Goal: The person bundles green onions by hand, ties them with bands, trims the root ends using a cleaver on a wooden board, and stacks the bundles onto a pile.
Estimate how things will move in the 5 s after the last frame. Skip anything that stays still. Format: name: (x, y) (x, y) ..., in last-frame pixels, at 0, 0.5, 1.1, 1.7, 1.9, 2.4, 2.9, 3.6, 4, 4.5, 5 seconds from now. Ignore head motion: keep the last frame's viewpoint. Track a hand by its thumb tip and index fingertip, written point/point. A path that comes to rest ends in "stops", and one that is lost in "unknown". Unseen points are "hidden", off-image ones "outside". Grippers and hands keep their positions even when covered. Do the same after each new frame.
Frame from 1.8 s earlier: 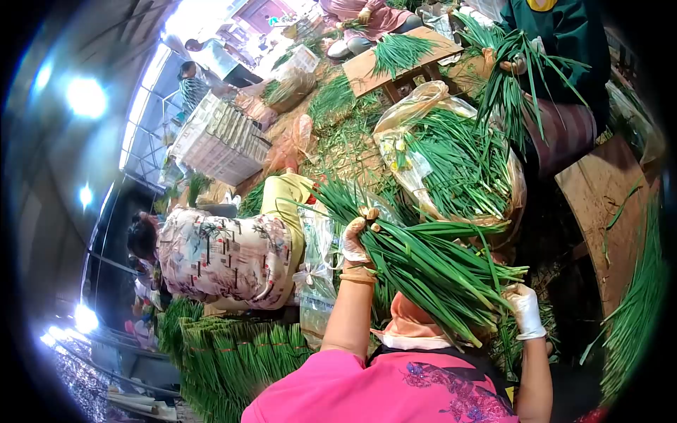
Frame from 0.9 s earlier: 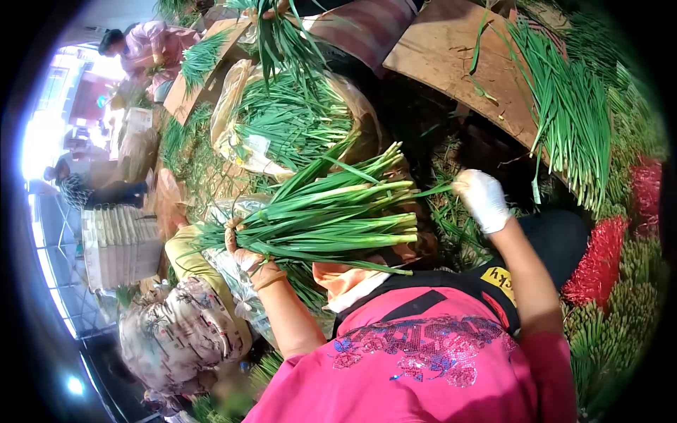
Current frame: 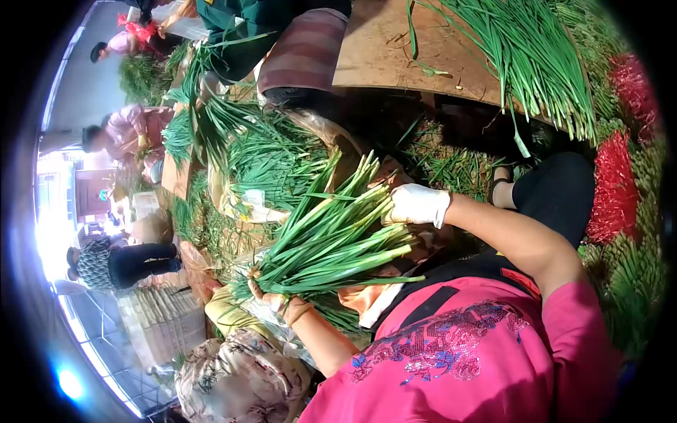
bunch of green onions: (328, 238) (329, 245) (325, 243) (303, 256) (294, 260) (298, 251) (314, 249) (310, 249) (320, 245) (334, 230) (326, 241)
left hand: (252, 279)/(252, 269) (249, 283)/(249, 270) (245, 276)/(245, 270) (236, 285)/(234, 277) (231, 280)/(227, 269) (234, 273)/(232, 263) (238, 281)/(237, 276) (232, 280)/(231, 270) (239, 282)/(243, 273) (270, 282)/(274, 272) (270, 279)/(272, 267)
right hand: (391, 224)/(393, 218) (387, 233)/(379, 232) (523, 150)/(520, 143) (467, 159)/(461, 150) (326, 203)/(292, 198) outside (399, 184)/(412, 184) (372, 180)/(369, 178) (488, 42)/(470, 42) (425, 175)/(420, 175) (430, 243)/(421, 239)

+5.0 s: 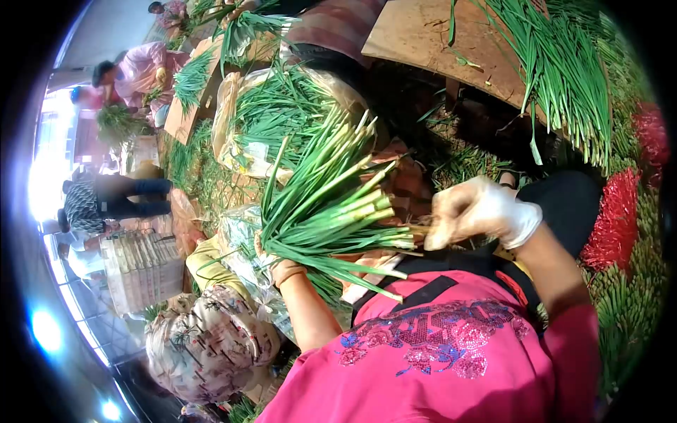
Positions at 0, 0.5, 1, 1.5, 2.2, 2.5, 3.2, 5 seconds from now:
bunch of green onions: (323, 206) (316, 216) (316, 214) (337, 206) (265, 229) (270, 231) (258, 258) (262, 239)
left hand: (258, 236)/(263, 224) (254, 231)/(255, 220) (262, 223)/(265, 216) (258, 217)/(259, 216) (169, 236)/(173, 228) (168, 244)/(170, 236) (161, 285)/(169, 290) (174, 256)/(173, 246)
right hand: (441, 220)/(433, 215) (429, 113)/(418, 112) (430, 159)/(429, 157) (414, 167)/(408, 173) (489, 96)/(472, 95) (433, 170)/(428, 149) (452, 195)/(455, 194) (444, 210)/(437, 199)

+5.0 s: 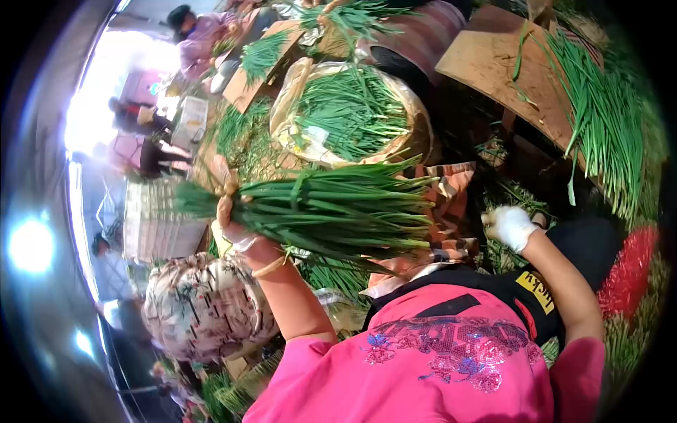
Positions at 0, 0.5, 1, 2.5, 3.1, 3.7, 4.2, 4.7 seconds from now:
bunch of green onions: (317, 209) (366, 46) (578, 163) (614, 204) (616, 214) (582, 178) (611, 163) (590, 190)
left hand: (226, 200)/(228, 191) (424, 39)/(402, 5) outside (413, 138)/(418, 136) (532, 236)/(549, 219) (529, 205)/(532, 206) (477, 199)/(474, 192) (509, 146)/(509, 131)
right hand: (483, 229)/(479, 217) (389, 156)/(404, 68) (641, 124)/(626, 109) unknown

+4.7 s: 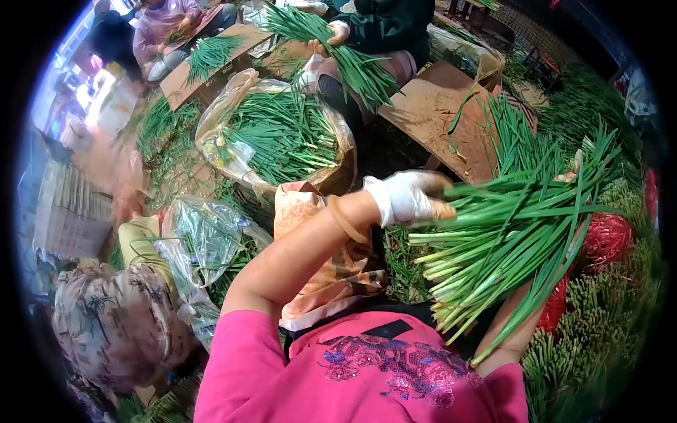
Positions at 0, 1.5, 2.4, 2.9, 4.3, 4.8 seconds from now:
bunch of green onions: (508, 233) (563, 261) (569, 284) (527, 162) (457, 119) (458, 116)
left hand: (441, 196)/(440, 182) (409, 211)/(415, 209) (497, 179)/(502, 158) (489, 94)/(501, 121) (448, 120)/(431, 89) (440, 132)/(434, 90)
right hand: (568, 188)/(552, 167) (571, 268)/(564, 261) (596, 270)/(590, 260) (571, 103)/(552, 92) (456, 143)/(460, 141) (480, 182)/(482, 184)

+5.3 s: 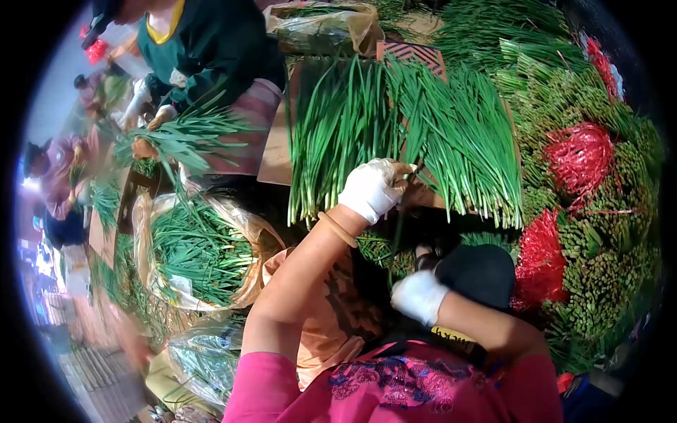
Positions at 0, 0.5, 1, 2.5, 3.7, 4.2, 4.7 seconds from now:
large bunch of green onions: (463, 137) (463, 137) (463, 137) (454, 150) (523, 82) (475, 89) (359, 135)
left hand: (403, 183)/(408, 169) (411, 180)/(405, 158) (412, 167)/(407, 140) (439, 120)/(424, 124) (549, 109)/(517, 41) (502, 29)/(486, 25) (363, 108)/(334, 96)
right hand: (406, 297)/(412, 294) (437, 214)/(439, 207) (422, 277)/(418, 270) (484, 134)/(486, 137) (533, 85)/(534, 63) (501, 49)/(487, 42) (377, 110)/(396, 100)

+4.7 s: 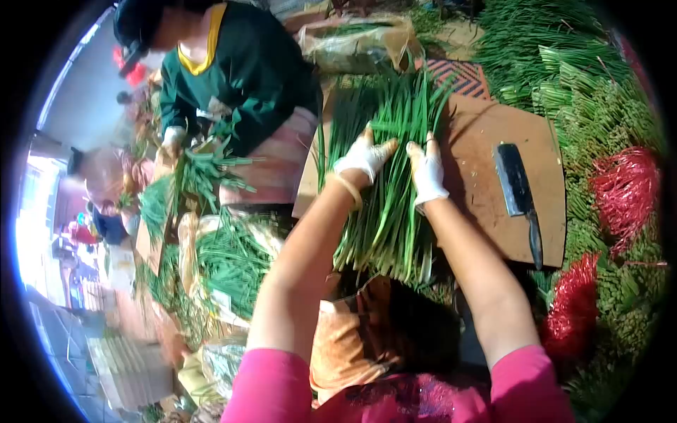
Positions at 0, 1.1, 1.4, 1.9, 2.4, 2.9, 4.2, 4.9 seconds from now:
large bunch of green onions: (394, 169) (406, 161) stops
bundle of red ties: (624, 196) (624, 196) (624, 196) (624, 196) (624, 196) (635, 152) (630, 192) (625, 197)
left hand: (393, 144)/(366, 129) (379, 183)/(376, 166) (467, 197)/(453, 192) (456, 188)/(442, 191) (458, 203)/(455, 197) (463, 195)/(464, 184) (599, 162)/(599, 155) (439, 74)/(437, 74)
right hand: (409, 145)/(431, 132) (447, 212)/(465, 205) (462, 205)/(468, 207) (479, 248)/(481, 242) (568, 237)/(568, 230) (637, 134)/(637, 136) (631, 180)/(630, 176) (631, 199)/(627, 192)

